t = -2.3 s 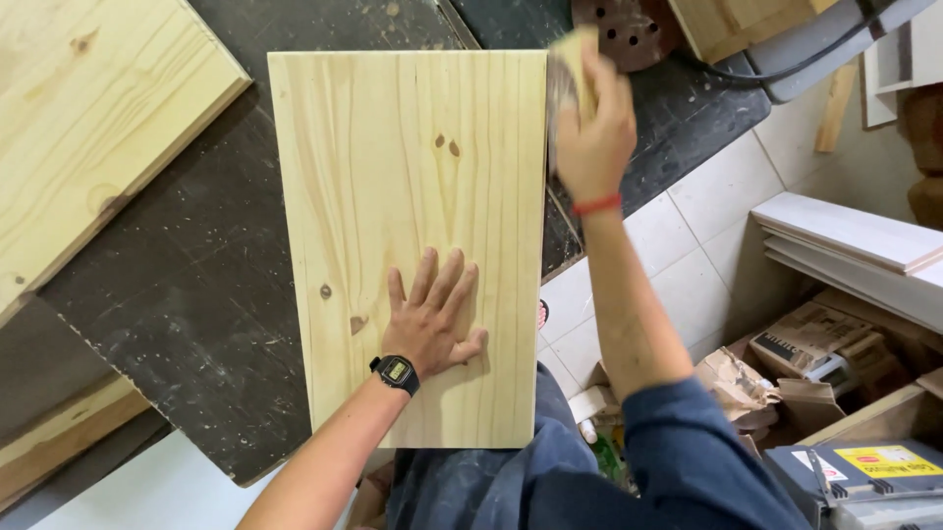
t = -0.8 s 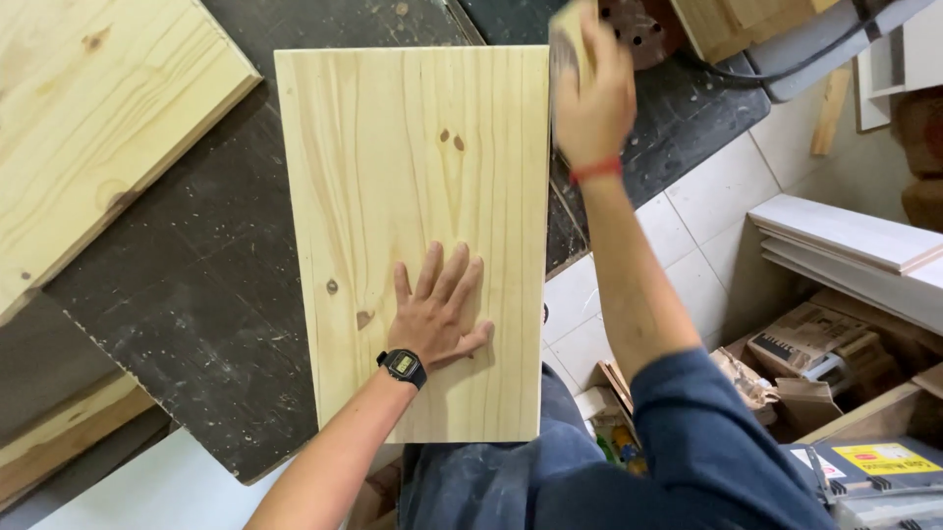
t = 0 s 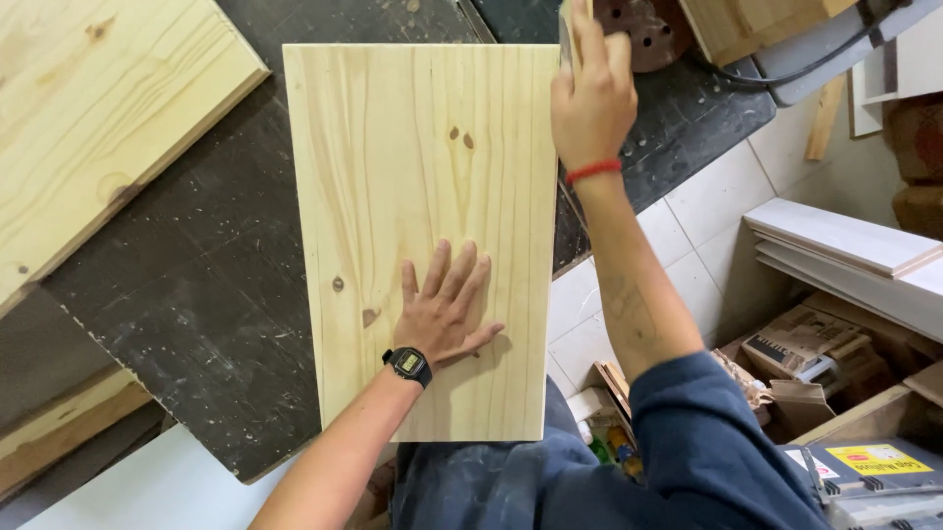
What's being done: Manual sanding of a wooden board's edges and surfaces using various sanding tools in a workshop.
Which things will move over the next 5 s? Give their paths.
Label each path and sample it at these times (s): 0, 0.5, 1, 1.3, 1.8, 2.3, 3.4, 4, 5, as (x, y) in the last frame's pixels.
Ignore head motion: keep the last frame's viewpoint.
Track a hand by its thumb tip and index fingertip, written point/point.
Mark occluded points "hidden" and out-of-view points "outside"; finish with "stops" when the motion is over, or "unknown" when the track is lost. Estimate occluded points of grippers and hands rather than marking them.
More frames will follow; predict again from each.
wooden sanding block with dark red sandpaper: (573, 32) (571, 96) (567, 25) (571, 46) (574, 50) (564, 71) (574, 88) (576, 125) (572, 99)
right hand: (577, 81)/(580, 15) (572, 125)/(572, 57) (571, 62)/(575, 7) (573, 81)/(573, 18) (571, 75)/(588, 24) (575, 96)/(583, 52) (589, 89)/(614, 44) (583, 141)/(618, 101) (576, 100)/(603, 75)

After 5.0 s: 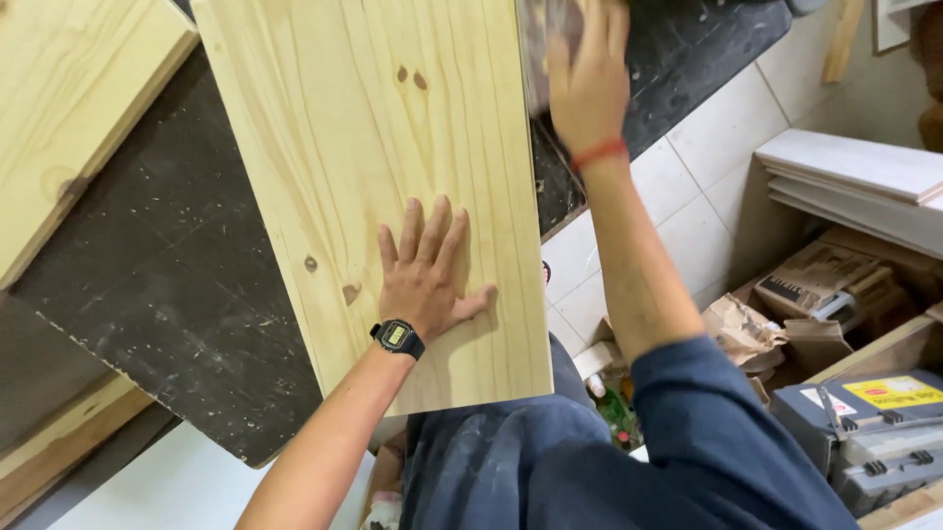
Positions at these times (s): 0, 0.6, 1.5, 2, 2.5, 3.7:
wooden sanding block with dark red sandpaper: (551, 32) (553, 124) (568, 276) (567, 269) (581, 297) (567, 320)
left hand: (495, 290)/(462, 213) (496, 289)/(462, 214) (502, 286)/(458, 213) (496, 281)/(454, 213) (495, 279)/(450, 213) (475, 272)/(420, 214)
right hand: (555, 34)/outside (558, 137)/(594, 96) (571, 293)/(600, 260) (564, 285)/(601, 243) (574, 318)/(613, 283) (569, 351)/(599, 313)

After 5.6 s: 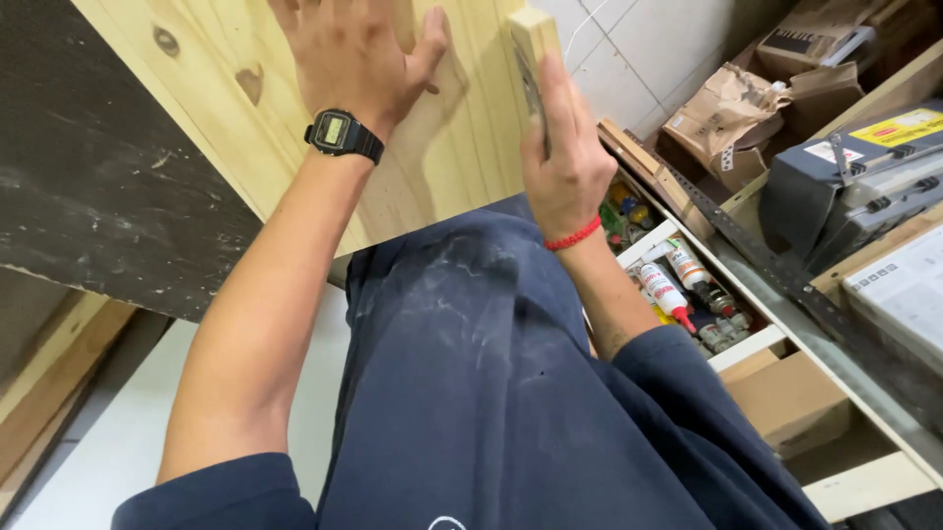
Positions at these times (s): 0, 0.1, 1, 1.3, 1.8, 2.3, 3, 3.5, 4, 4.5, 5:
wooden sanding block with dark red sandpaper: (533, 71) (541, 112) outside (518, 20) outside outside outside outside outside outside outside
right hand: (556, 113)/(548, 69) (563, 157)/(558, 115) (545, 9)/outside (575, 77)/(535, 8) outside outside unknown

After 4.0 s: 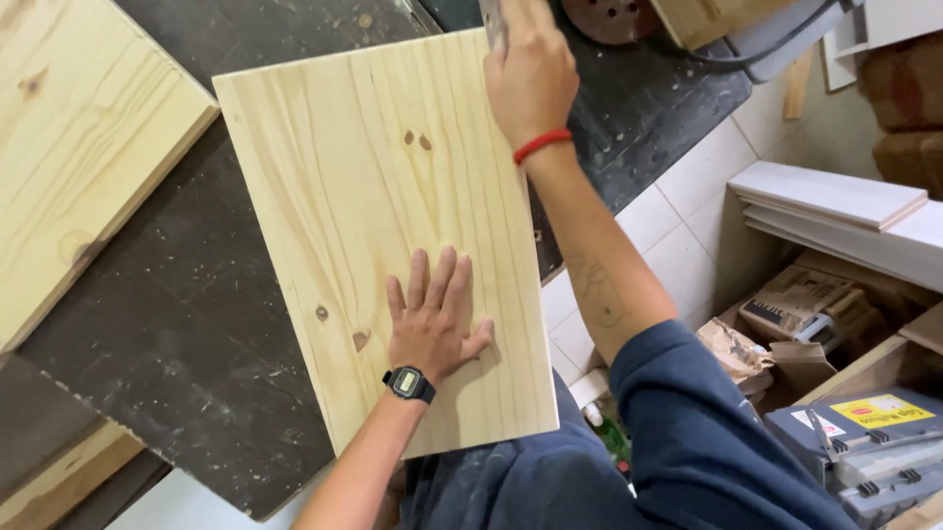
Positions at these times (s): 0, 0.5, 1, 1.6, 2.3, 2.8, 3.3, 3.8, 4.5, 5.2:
wooden sanding block with dark red sandpaper: (497, 21) (525, 50) (537, 71) (541, 71) (535, 69) (550, 164) (558, 233) (567, 312) (581, 389) (610, 430)
right hand: (506, 49)/outside (524, 72)/outside (543, 84)/(563, 19) (547, 85)/(567, 21) (551, 93)/(557, 30) (557, 173)/(575, 110) unknown

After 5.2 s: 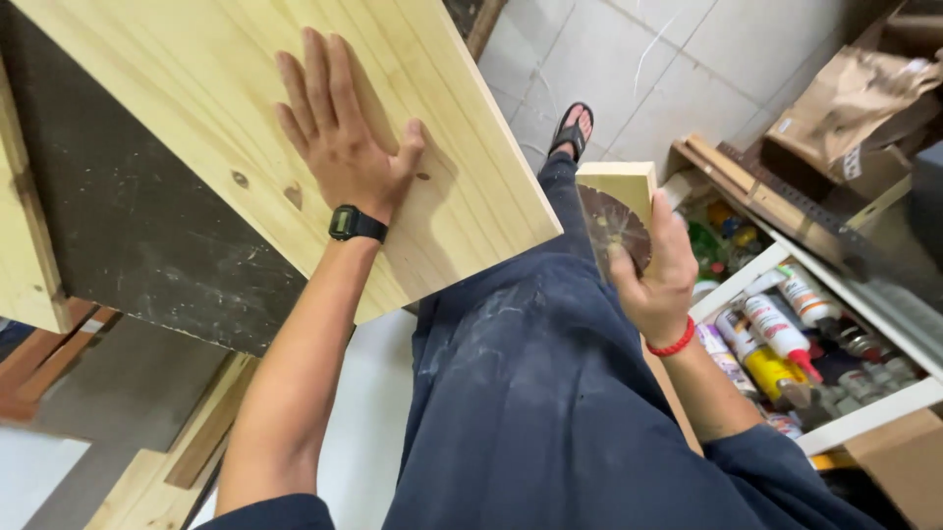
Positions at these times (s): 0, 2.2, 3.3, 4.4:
wooden sanding block with dark red sandpaper: (617, 221) (711, 325) (829, 294) (928, 194)
right hand: (617, 245)/(650, 200) (704, 345)/(753, 322) (814, 308)/(899, 278) (919, 214)/outside

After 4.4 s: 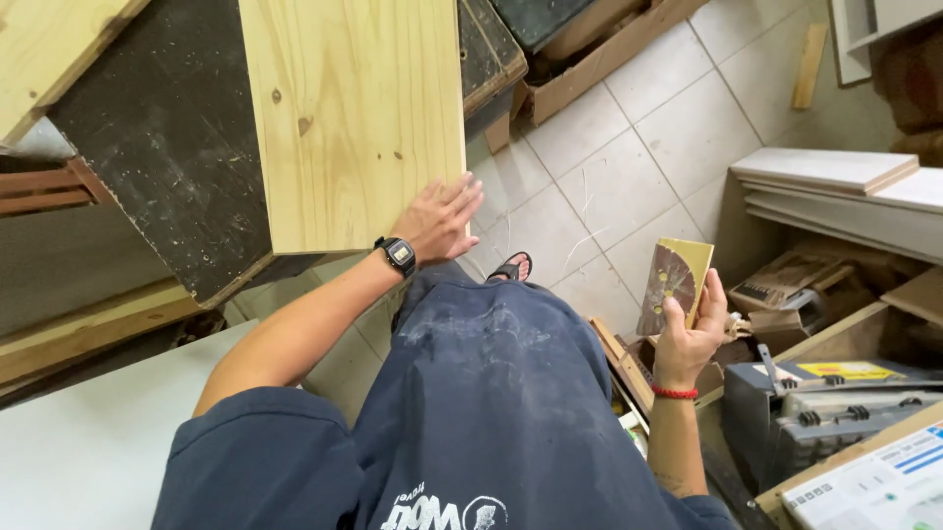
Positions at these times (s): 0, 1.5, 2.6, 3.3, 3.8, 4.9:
wooden sanding block with dark red sandpaper: (673, 287) (571, 277) (500, 217) (555, 233) (573, 246) (501, 122)
rectangular pine board: (354, 37) (354, 37) (354, 37) (354, 37) (354, 37) (357, 61)
left hand: (477, 235)/(480, 195) outside (292, 69)/(254, 29) (311, 262)/(276, 238) (314, 253)/(272, 226) (335, 249)/(282, 202)
right hand: (669, 299)/(716, 269) (545, 275)/(594, 251) (499, 228)/(526, 188) (557, 245)/(580, 201) (573, 259)/(599, 216) (505, 128)/(521, 96)

